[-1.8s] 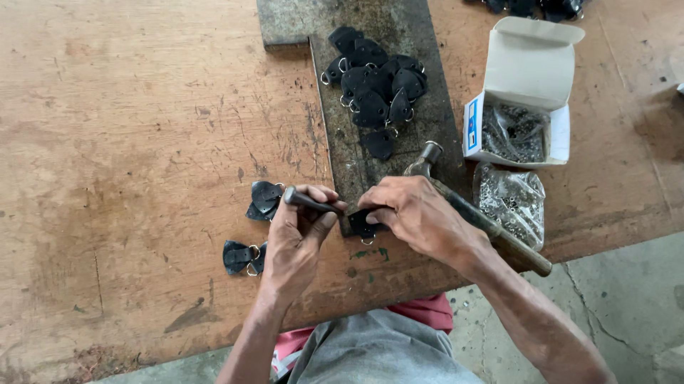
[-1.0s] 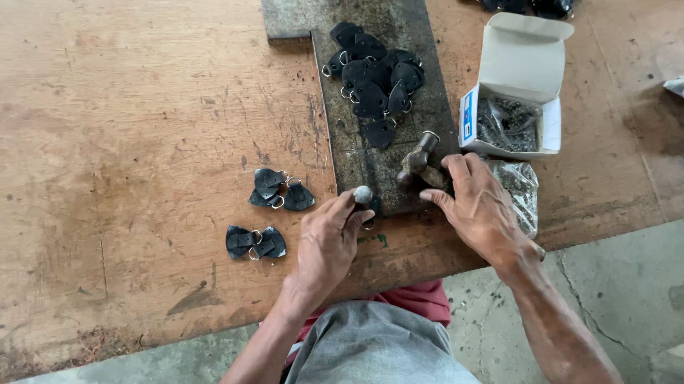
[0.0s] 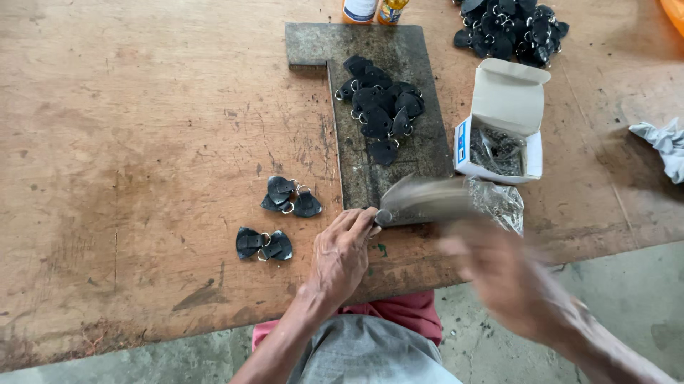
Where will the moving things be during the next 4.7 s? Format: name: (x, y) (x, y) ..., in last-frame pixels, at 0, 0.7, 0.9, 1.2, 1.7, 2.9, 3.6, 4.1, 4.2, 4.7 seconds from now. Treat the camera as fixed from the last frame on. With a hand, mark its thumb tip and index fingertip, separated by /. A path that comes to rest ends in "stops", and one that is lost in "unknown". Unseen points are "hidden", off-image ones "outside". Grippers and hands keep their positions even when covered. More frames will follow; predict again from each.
ball-peen hammer: (454, 210) (435, 197) (458, 207) stops
steel punch: (383, 218) (345, 216) (324, 215) (303, 203) (279, 210) (337, 241) (365, 281) (368, 271) (365, 261) (337, 219)
black leather tab with D-ring: hidden (372, 217) (359, 221) (367, 161) (373, 149) stops
black leather tab with D-ring: (307, 205) (307, 205) (307, 205) (312, 208) (329, 205) (404, 229) (420, 246) (418, 242) (420, 240) (403, 216)
left hand: (375, 228)/(376, 213) (361, 230)/(357, 214) (339, 229)/(335, 216) (294, 220)/(298, 202) (321, 223)/(301, 222) (372, 246)/(349, 239) (390, 266)/(368, 263) (385, 255)/(373, 255) (385, 251)/(373, 251) (377, 239)/(353, 230)
right hand: (437, 260)/(420, 228) (409, 221)/(410, 184) (377, 243)/(364, 214) (369, 185)/(364, 165) (490, 162)/(490, 156) (492, 227)/(488, 219) (403, 248)/(400, 243) (401, 248)/(401, 245) (405, 249)/(402, 243) (481, 181)/(480, 175)

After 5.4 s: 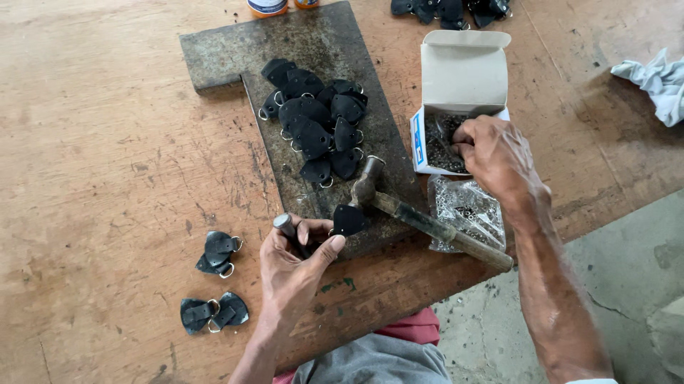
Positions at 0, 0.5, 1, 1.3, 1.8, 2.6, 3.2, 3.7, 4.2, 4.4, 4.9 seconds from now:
steel punch: (291, 234) (294, 229) (296, 226) (296, 226) (289, 233) (290, 234) (298, 238) (301, 240) (304, 242) (309, 253) (264, 260)
black leather tab with D-ring: (348, 220) (349, 214) (350, 211) (349, 211) (343, 215) (343, 217) (350, 221) (351, 223) (357, 226) (361, 238) (340, 246)
left hand: (338, 239)/(307, 240) (340, 232)/(309, 237) (342, 229)/(310, 236) (340, 229)/(310, 236) (335, 232)/(304, 239) (336, 235)/(304, 242) (346, 241)/(315, 241) (351, 244)/(319, 246) (352, 249)/(319, 249) (354, 253)/(324, 257) (300, 264)/(280, 252)
right hand: (459, 151)/(461, 145) (466, 144)/(463, 139) (469, 133)/(470, 135) (467, 141)/(464, 133) (473, 129)/(474, 131) (476, 132)/(472, 134) (360, 234)/(359, 231) (361, 235)/(360, 231) (362, 241)/(365, 223) (367, 247)/(368, 232) (344, 244)/(331, 231)

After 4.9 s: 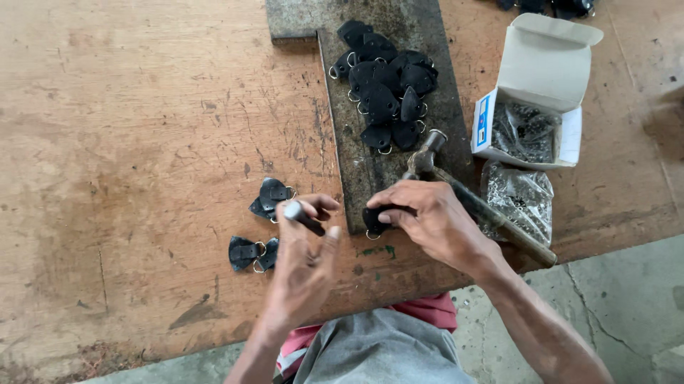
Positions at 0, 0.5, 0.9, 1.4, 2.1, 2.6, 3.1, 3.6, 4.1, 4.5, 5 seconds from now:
ball-peen hammer: (477, 206) (477, 206) (477, 206) (469, 184) (440, 254) (459, 197) (477, 202) stops
steel punch: (305, 219) (331, 200) (353, 198) (380, 206) (380, 210) (353, 201) (278, 190) (228, 197) (346, 219) (362, 245) (362, 252)
black leather tab with D-ring: (376, 220) (372, 219) (375, 218) hidden hidden (382, 212) (364, 193) hidden hidden hidden hidden
black leather tab with D-ring: (273, 193) (273, 193) (273, 193) (273, 193) (273, 193) (273, 193) (274, 189) (275, 185) (421, 226) (446, 236) (435, 242)
left hand: (339, 229)/(320, 214) (348, 219)/(343, 202) (363, 218)/(361, 205) (372, 221)/(378, 198) (376, 216)/(382, 200) (366, 212)/(362, 202) (305, 205)/(282, 194) (262, 195)/(246, 204) (384, 236)/(361, 235) (399, 241)/(376, 246) (400, 244)/(377, 247)
right hand: (380, 218)/(369, 204) (375, 213)/(361, 200) (395, 187)/(389, 176) (452, 178)/(460, 186) (441, 244)/(431, 215) (439, 193)/(443, 158) (371, 212)/(368, 190) (448, 179)/(443, 166) (498, 215)/(496, 209) (478, 225)/(475, 220) (425, 246)/(421, 231)

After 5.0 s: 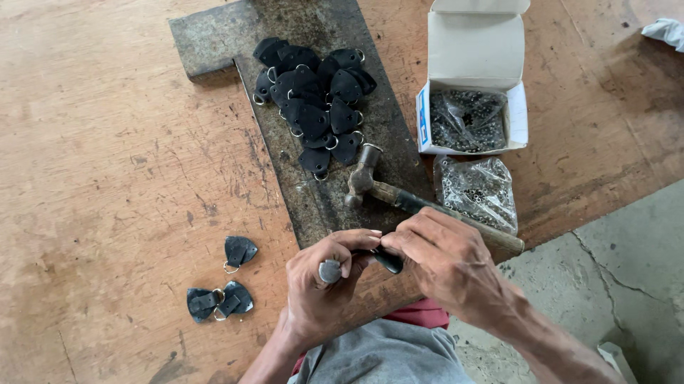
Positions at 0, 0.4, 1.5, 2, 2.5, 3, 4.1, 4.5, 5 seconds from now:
ball-peen hammer: (419, 206) (419, 206) (419, 206) (419, 206) (419, 206) (419, 206) (419, 206) (419, 206) (411, 192)
steel punch: (330, 272) (327, 256) (304, 228) (307, 225) (312, 222) (321, 223) (282, 229) (319, 214) (345, 215)
black leather tab with D-ring: (388, 259) (368, 243) (358, 211) (358, 209) (361, 207) (363, 206) (342, 230) (348, 233) hidden
left hand: (369, 255)/(343, 265) (356, 244)/(337, 250) (350, 229)/(323, 236) (354, 225)/(325, 230) (365, 224)/(329, 226) (371, 226)/(344, 226) (307, 242)/(296, 229) (331, 223)/(327, 217) (348, 228)/(341, 211)
right hand: (397, 251)/(388, 237) (386, 277)/(365, 238) (481, 115)/(481, 120) (480, 115)/(482, 112) (380, 220)/(376, 213) (380, 216)/(378, 212) (351, 244)/(338, 205) (358, 246)/(337, 198) (398, 192)/(415, 156)

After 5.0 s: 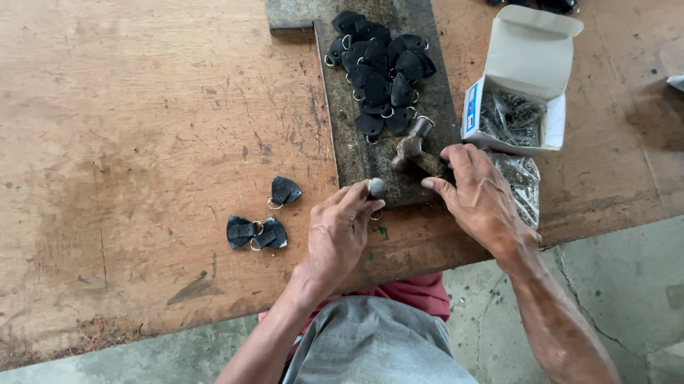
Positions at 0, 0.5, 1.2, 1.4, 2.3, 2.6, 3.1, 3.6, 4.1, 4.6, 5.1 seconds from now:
ball-peen hammer: (447, 174) (592, 168) (456, 195) (445, 187) (459, 167) stops
steel punch: (376, 190) (389, 187) (350, 177) (352, 183) (258, 198) (303, 201) (360, 225) (369, 246) (367, 244) (376, 227) (346, 212)
black leather tab with D-ring: hidden hidden (376, 201) (376, 200) (382, 114) stops
black leather tab with D-ring: (284, 191) (284, 191) (284, 191) (284, 191) (300, 183) (359, 189) (421, 199) (431, 207) (427, 220) (424, 208) (413, 201)
left hand: (376, 202)/(374, 185) (384, 201)/(382, 184) (361, 188)/(358, 182) (365, 198)/(362, 186) (283, 193)/(272, 203) (338, 213)/(322, 216) (391, 220)/(372, 222) (396, 229)/(380, 234) (396, 229)/(383, 230) (402, 228)/(387, 222) (385, 225)/(362, 224)
right hand: (424, 183)/(446, 153) (575, 208)/(547, 184) (439, 197)/(439, 157) (430, 192)/(431, 154) (409, 147)/(414, 115) (514, 196)/(514, 191) (498, 204)/(502, 198) (491, 212)/(478, 206) (413, 231)/(419, 202) (441, 212)/(439, 202) (497, 143)/(495, 141)

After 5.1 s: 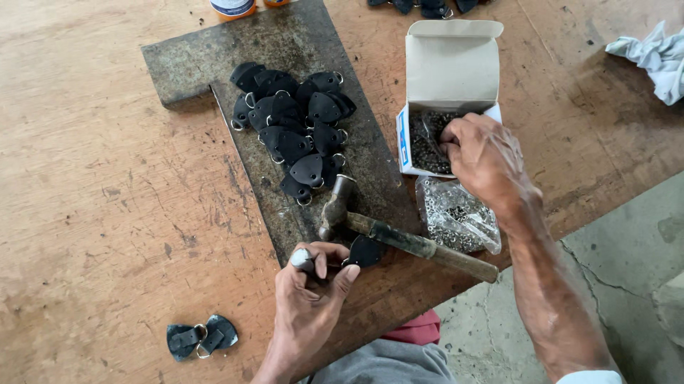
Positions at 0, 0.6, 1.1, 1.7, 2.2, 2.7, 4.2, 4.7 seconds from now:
ball-peen hammer: (401, 239) (401, 239) (401, 239) (401, 239) (401, 239) (401, 239) (545, 259) (406, 231)
steel punch: (306, 265) (298, 260) (303, 253) (312, 258) (305, 271) (253, 270) (337, 236) (322, 229)
black leather tab with D-ring: (366, 251) (357, 239) (357, 229) (367, 238) (351, 258) (330, 252) hidden hidden
left hand: (351, 268)/(325, 274) (344, 258)/(317, 261) (351, 252)/(324, 253) (356, 266)/(343, 256) (345, 272)/(331, 271) (283, 279)/(268, 262) (337, 247)/(330, 231) (330, 235)/(321, 226)
right hand: (452, 143)/(449, 142) (383, 236)/(381, 235) (370, 246)/(361, 240) (367, 253)/(372, 233) (360, 267)/(351, 250) (328, 246)/(312, 227) (563, 295)/(513, 261) (411, 256)/(395, 215)

